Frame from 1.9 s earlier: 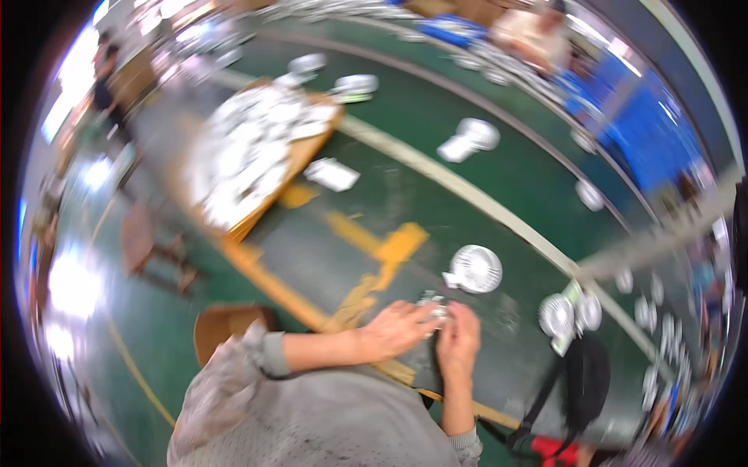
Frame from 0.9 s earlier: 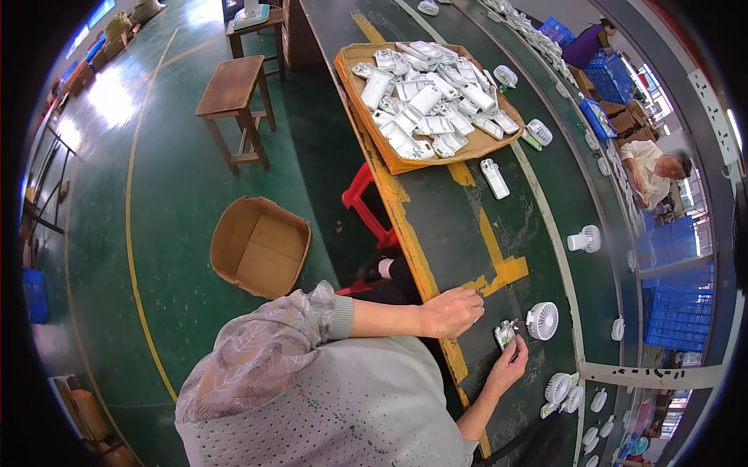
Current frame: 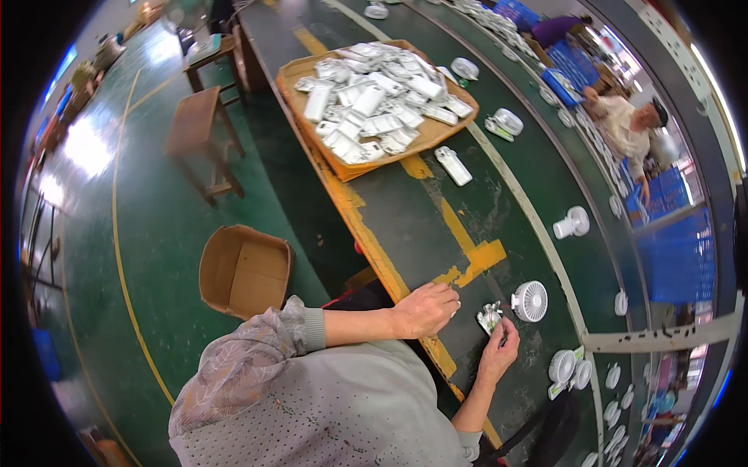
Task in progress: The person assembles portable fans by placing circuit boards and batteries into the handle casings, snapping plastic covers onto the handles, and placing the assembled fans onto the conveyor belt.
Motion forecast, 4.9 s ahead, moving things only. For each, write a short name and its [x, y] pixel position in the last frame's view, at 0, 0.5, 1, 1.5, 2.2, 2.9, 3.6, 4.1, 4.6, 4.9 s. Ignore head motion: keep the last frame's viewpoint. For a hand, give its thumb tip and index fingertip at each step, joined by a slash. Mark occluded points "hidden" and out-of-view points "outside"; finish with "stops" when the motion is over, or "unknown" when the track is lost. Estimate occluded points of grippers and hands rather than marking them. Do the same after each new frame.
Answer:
white handheld fan: [527, 302] [529, 302] [521, 301] [510, 255] [509, 297] [514, 310] [504, 302] stops
left hand: [448, 315]/[455, 308] [467, 289]/[478, 284] [517, 307]/[531, 275] [520, 255]/[512, 236] [529, 297]/[528, 282] [529, 309]/[531, 284] [496, 335]/[502, 326] [491, 318]/[499, 315] [489, 314]/[490, 313] [487, 313]/[491, 311]
right hand: [500, 328]/[506, 322] [484, 329]/[501, 323] [478, 329]/[488, 326] [503, 325]/[490, 320] [521, 333]/[517, 331] [496, 330]/[483, 325] [480, 329]/[478, 323] [493, 324]/[483, 315] [503, 328]/[486, 316] [500, 327]/[486, 315]

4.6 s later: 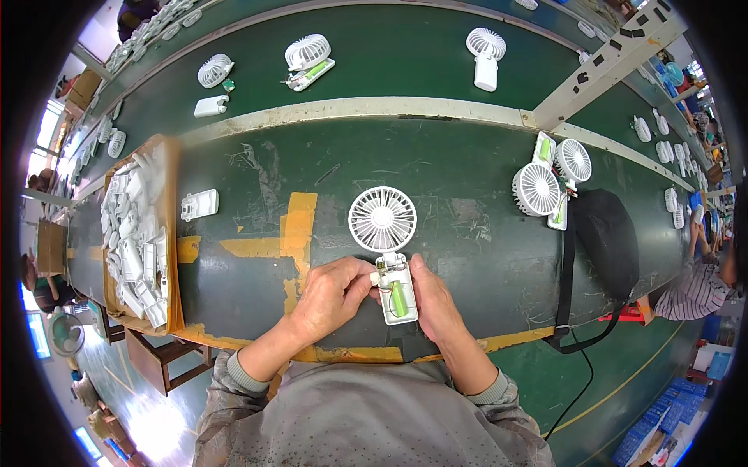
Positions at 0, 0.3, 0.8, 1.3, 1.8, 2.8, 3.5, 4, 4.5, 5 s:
white handheld fan: [385, 235] [383, 236] [382, 236] [379, 237] [382, 235] [386, 235] [400, 232] [399, 235] [392, 232] [389, 233]
white plastic handle cover: [200, 204] [200, 204] [200, 204] [200, 204] [200, 204] [200, 204] [200, 204] [232, 197] [336, 263] [359, 283]
left hand: [369, 280]/[372, 276] [369, 279]/[369, 274] [367, 279]/[370, 269] [370, 297]/[385, 272] [372, 291]/[390, 272] [358, 291]/[377, 267] [322, 267]/[331, 243] [259, 209]/[251, 192] [326, 285]/[311, 245] [362, 311]/[338, 268]
right hand: [410, 262]/[383, 268] [408, 262]/[386, 263] [403, 266]/[384, 266] [389, 288]/[381, 264] [390, 285]/[383, 261] [399, 269]/[382, 266] [407, 266]/[391, 263] [404, 268]/[388, 264] [397, 268]/[380, 262] [394, 279]/[381, 260]

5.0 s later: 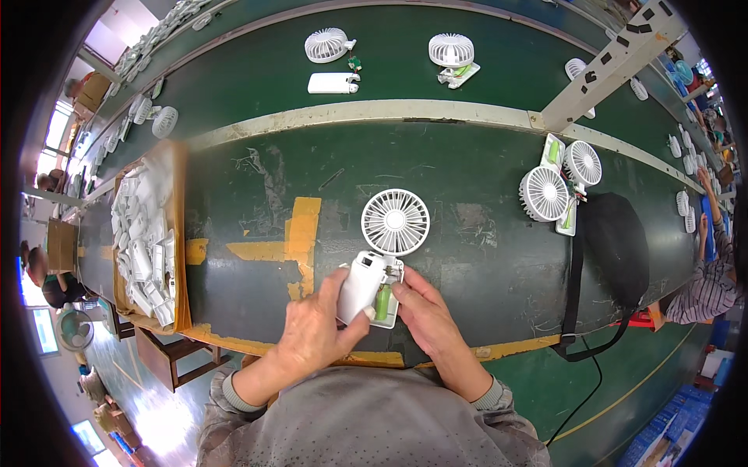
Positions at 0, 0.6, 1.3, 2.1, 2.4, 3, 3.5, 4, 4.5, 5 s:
white handheld fan: [393, 237] [389, 237] [385, 238] [400, 232] [404, 241] [407, 246] [392, 175] [311, 32] [325, 31] [325, 31]
white handheld fan: [327, 47] [327, 47] [327, 47] [327, 47] [327, 47] [327, 47] [327, 47] [435, 41] [407, 96] [383, 195]
white plastic handle cover: [360, 287] [376, 292] [379, 293] [380, 290] [381, 291] [385, 298] [362, 236] [306, 59] [320, 57] [320, 57]
left hand: [363, 316]/[340, 272] [377, 322]/[356, 273] [385, 328]/[365, 277] [387, 305]/[382, 305] [393, 313]/[374, 305] [399, 315]/[385, 300] [367, 251]/[377, 246] [334, 105]/[317, 77] [355, 120]/[341, 84] [372, 229]/[393, 180]
right hand: [397, 283]/[385, 264] [388, 303]/[377, 264] [385, 287]/[380, 266] [401, 280]/[387, 258] [399, 287]/[392, 257] [405, 289]/[399, 266] [394, 228]/[388, 216] [444, 91]/[443, 70] [404, 178]/[410, 138] [472, 274]/[473, 246]

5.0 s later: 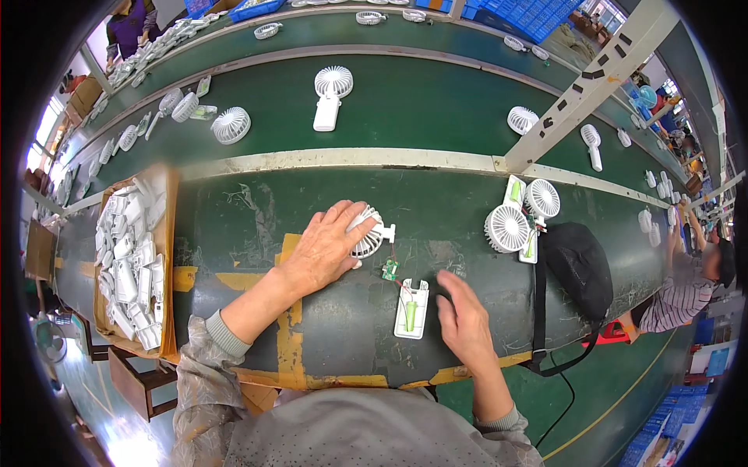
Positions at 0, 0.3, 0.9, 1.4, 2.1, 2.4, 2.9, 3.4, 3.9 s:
white handheld fan: [366, 233] [363, 266] [336, 308] [355, 298] [364, 271] stops
left hand: [354, 265]/[374, 221] [352, 284]/[354, 238] [335, 306]/[335, 242] [355, 283]/[347, 244] [369, 327]/[373, 306] [360, 316]/[363, 301] [361, 312]/[365, 298] [352, 313]/[353, 307] [352, 316]/[351, 309]
right hand: [445, 303]/[445, 277] [402, 298]/[423, 269] [383, 312]/[377, 321] [372, 330]/[368, 325] [381, 312]/[366, 304] [377, 305]/[366, 306] [375, 306]/[366, 305] [392, 296]/[368, 299] [386, 298]/[368, 302]

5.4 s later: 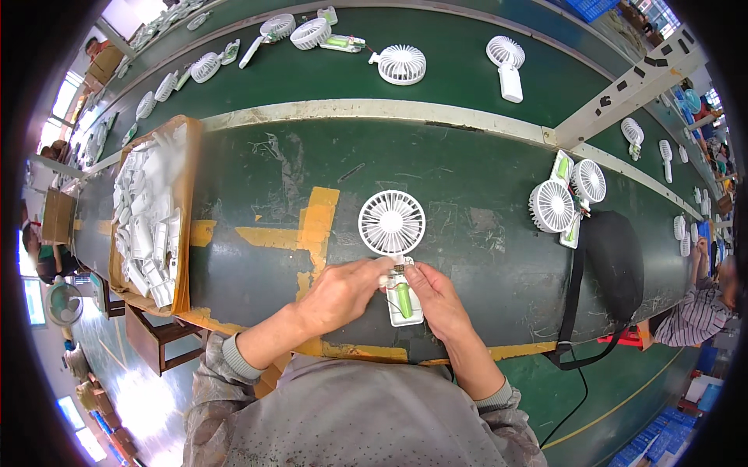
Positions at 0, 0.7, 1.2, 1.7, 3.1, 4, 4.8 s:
white handheld fan: [393, 238] [412, 233] [416, 230] [414, 232] [416, 229] [409, 230] [398, 230]
bunch of white plastic handle covers: hidden [142, 266] [165, 231] [171, 221] [191, 248] [211, 232] [223, 234]
left hand: [374, 287]/[391, 264] [260, 234]/[229, 195] [160, 220]/[141, 224] [157, 191]/[144, 201] [175, 250]/[165, 248] [211, 223]/[205, 208] [187, 277]/[173, 271]
right hand: [407, 269]/[393, 269] [422, 262]/[406, 262] [424, 260]/[410, 259] [420, 262]/[405, 260] [425, 259]/[411, 257] [418, 262]/[404, 260] [408, 263]/[393, 262]

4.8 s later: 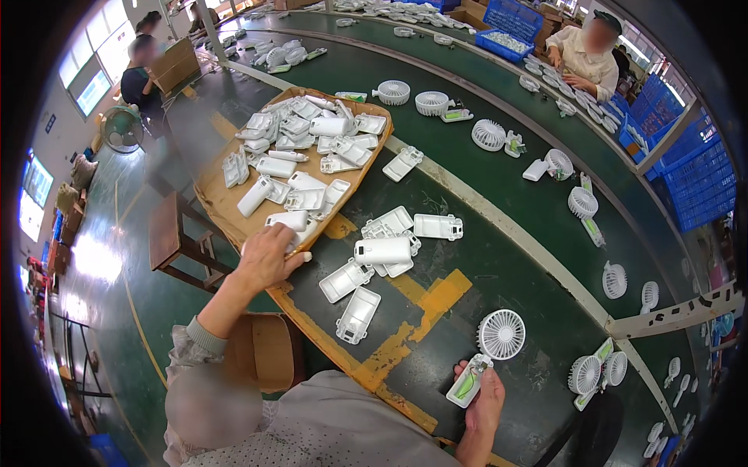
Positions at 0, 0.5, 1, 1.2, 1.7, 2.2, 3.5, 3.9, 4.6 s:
white handheld fan: [497, 343] [493, 342] [490, 341] [487, 341] [483, 334] [481, 336] [481, 331] [482, 333] [505, 355]
white plastic handle cover: [438, 226] [438, 226] [438, 226] [438, 226] [452, 302] [438, 329] [457, 363] [459, 366] [466, 374]
bunch of white plastic handle covers: [374, 259] [374, 259] [375, 229] [374, 217] stops
left hand: [303, 258]/[290, 241] [329, 261]/[313, 262] [375, 275]/[380, 235] [425, 246]/[438, 215] [442, 306]/[453, 282] [420, 343]/[425, 316] [437, 383]/[448, 344] [438, 387]/[454, 346] [452, 389]/[450, 370]

